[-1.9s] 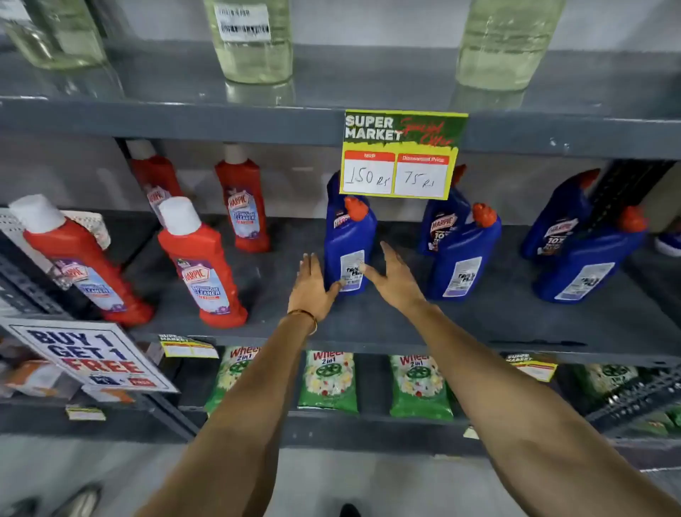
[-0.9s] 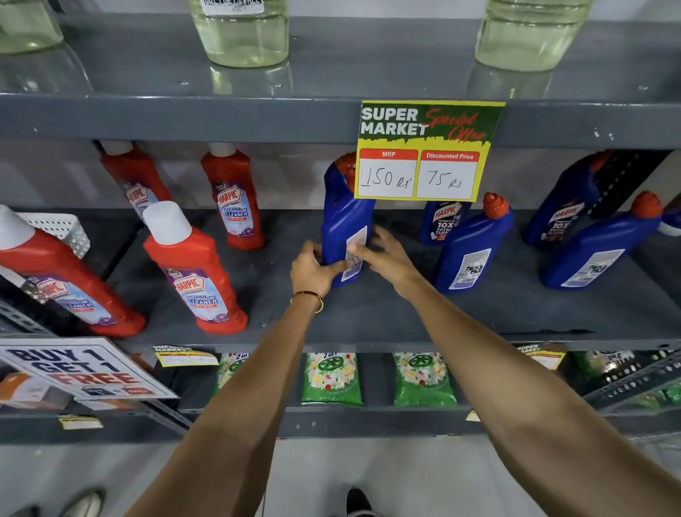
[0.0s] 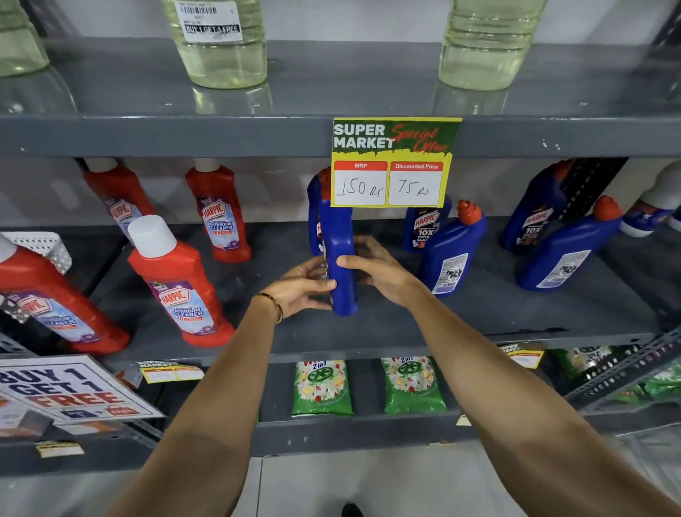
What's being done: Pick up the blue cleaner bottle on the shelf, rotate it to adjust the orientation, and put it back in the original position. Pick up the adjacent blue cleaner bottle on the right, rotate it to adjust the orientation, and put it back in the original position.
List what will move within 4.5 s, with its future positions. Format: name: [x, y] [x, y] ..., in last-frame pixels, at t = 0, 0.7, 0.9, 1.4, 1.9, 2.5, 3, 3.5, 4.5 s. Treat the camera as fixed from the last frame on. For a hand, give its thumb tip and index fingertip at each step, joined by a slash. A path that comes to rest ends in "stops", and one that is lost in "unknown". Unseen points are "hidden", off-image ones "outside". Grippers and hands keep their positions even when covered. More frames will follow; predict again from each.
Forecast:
blue cleaner bottle with red cap: [452, 252] [452, 252] [452, 252] [452, 252] [452, 252] [450, 251] [457, 239] [467, 236] [453, 249]
left hand: [338, 287]/[343, 262] [344, 283]/[318, 264] [342, 286]/[316, 270] [339, 283]/[313, 277] [374, 306]/[351, 296] [445, 287]/[423, 264] [458, 275]/[430, 268] [450, 277]/[440, 256] [451, 280]/[429, 268]
right hand: [337, 262]/[342, 245] [350, 271]/[350, 248] [350, 272]/[349, 250] [352, 274]/[361, 248] [426, 286]/[440, 279] [456, 270]/[457, 258] [459, 255]/[454, 234] [459, 256]/[458, 227] [461, 266]/[456, 243]

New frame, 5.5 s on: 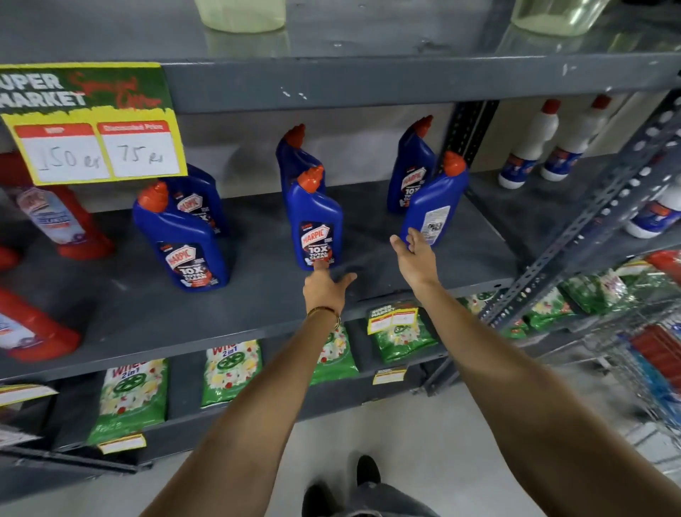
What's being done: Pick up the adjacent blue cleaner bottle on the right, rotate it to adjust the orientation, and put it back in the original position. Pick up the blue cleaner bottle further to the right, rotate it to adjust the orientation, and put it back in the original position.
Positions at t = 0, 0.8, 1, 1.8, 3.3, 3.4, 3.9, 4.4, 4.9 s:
blue cleaner bottle with red cap: [433, 206] [432, 202] [431, 203] [452, 196] [443, 204] [441, 205] [438, 207] [439, 206] [454, 223]
left hand: [355, 273]/[328, 269] [433, 234]/[406, 219] [429, 234]/[406, 217] [440, 224]/[428, 217] [436, 236]/[413, 231] [436, 237]/[412, 232] [423, 220]/[416, 226] [422, 226]/[415, 225] [437, 243]/[429, 243]
right hand: [393, 236]/[401, 230] [437, 215]/[436, 208] [434, 216]/[434, 208] [437, 205]/[445, 187] [449, 216]/[439, 190] [449, 216]/[442, 203] [452, 215]/[440, 220] [454, 218]/[440, 222] [465, 236]/[455, 243]

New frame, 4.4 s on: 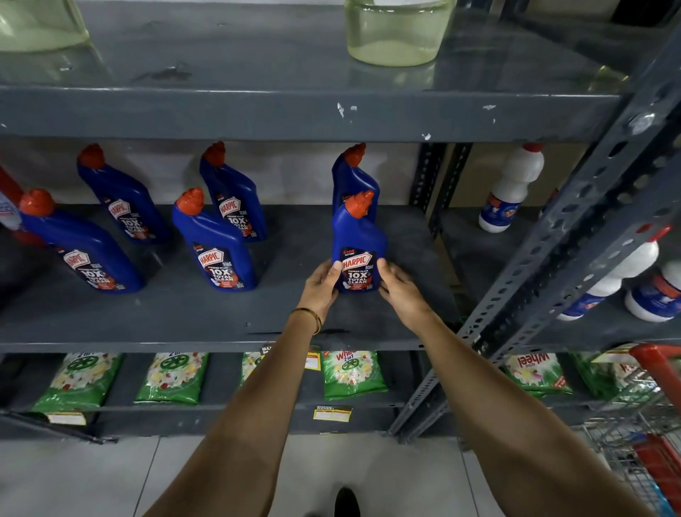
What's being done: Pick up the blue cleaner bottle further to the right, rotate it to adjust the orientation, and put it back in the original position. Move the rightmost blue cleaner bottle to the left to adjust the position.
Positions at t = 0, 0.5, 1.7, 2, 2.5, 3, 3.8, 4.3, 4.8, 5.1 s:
blue cleaner bottle with red cap: [214, 244] [214, 244] [214, 244] [214, 244] [214, 244] [218, 244] [215, 262] [210, 277] stops
blue cleaner bottle with red cap: [358, 244] [363, 268] [363, 281] stops
left hand: [340, 264]/[342, 261] [345, 285]/[347, 283] [332, 301]/[328, 292] [300, 299]/[297, 296] [201, 296]/[209, 301] [199, 266]/[202, 271] [200, 283]/[209, 284] [194, 299]/[205, 297] stops
right hand: [377, 260]/[371, 261] [382, 283]/[377, 288] [391, 296]/[389, 297] [392, 300]/[390, 303] [280, 302]/[278, 313] [235, 265]/[260, 263] [231, 282]/[243, 277] [225, 297]/[238, 297] [220, 299]/[226, 307] [217, 305]/[232, 303]

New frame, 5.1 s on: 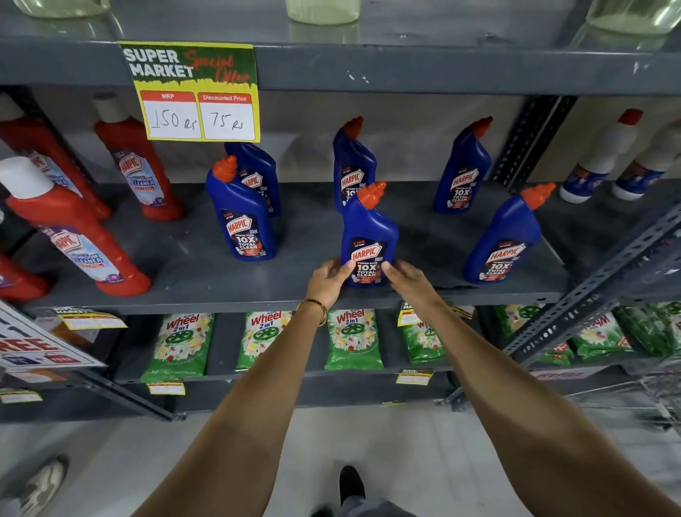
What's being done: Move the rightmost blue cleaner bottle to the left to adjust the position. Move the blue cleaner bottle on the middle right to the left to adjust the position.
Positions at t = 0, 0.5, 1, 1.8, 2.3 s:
blue cleaner bottle with red cap: [240, 213] [240, 213] [240, 213] [242, 216] [238, 244]
left hand: [353, 262]/[346, 262] [281, 265]/[277, 265] [223, 254]/[221, 254] [231, 242]/[233, 236] [226, 271]/[229, 265]
right hand: [378, 262]/[377, 263] [366, 275]/[375, 284] [295, 262]/[293, 284] [255, 237]/[263, 235] [251, 264]/[262, 265]

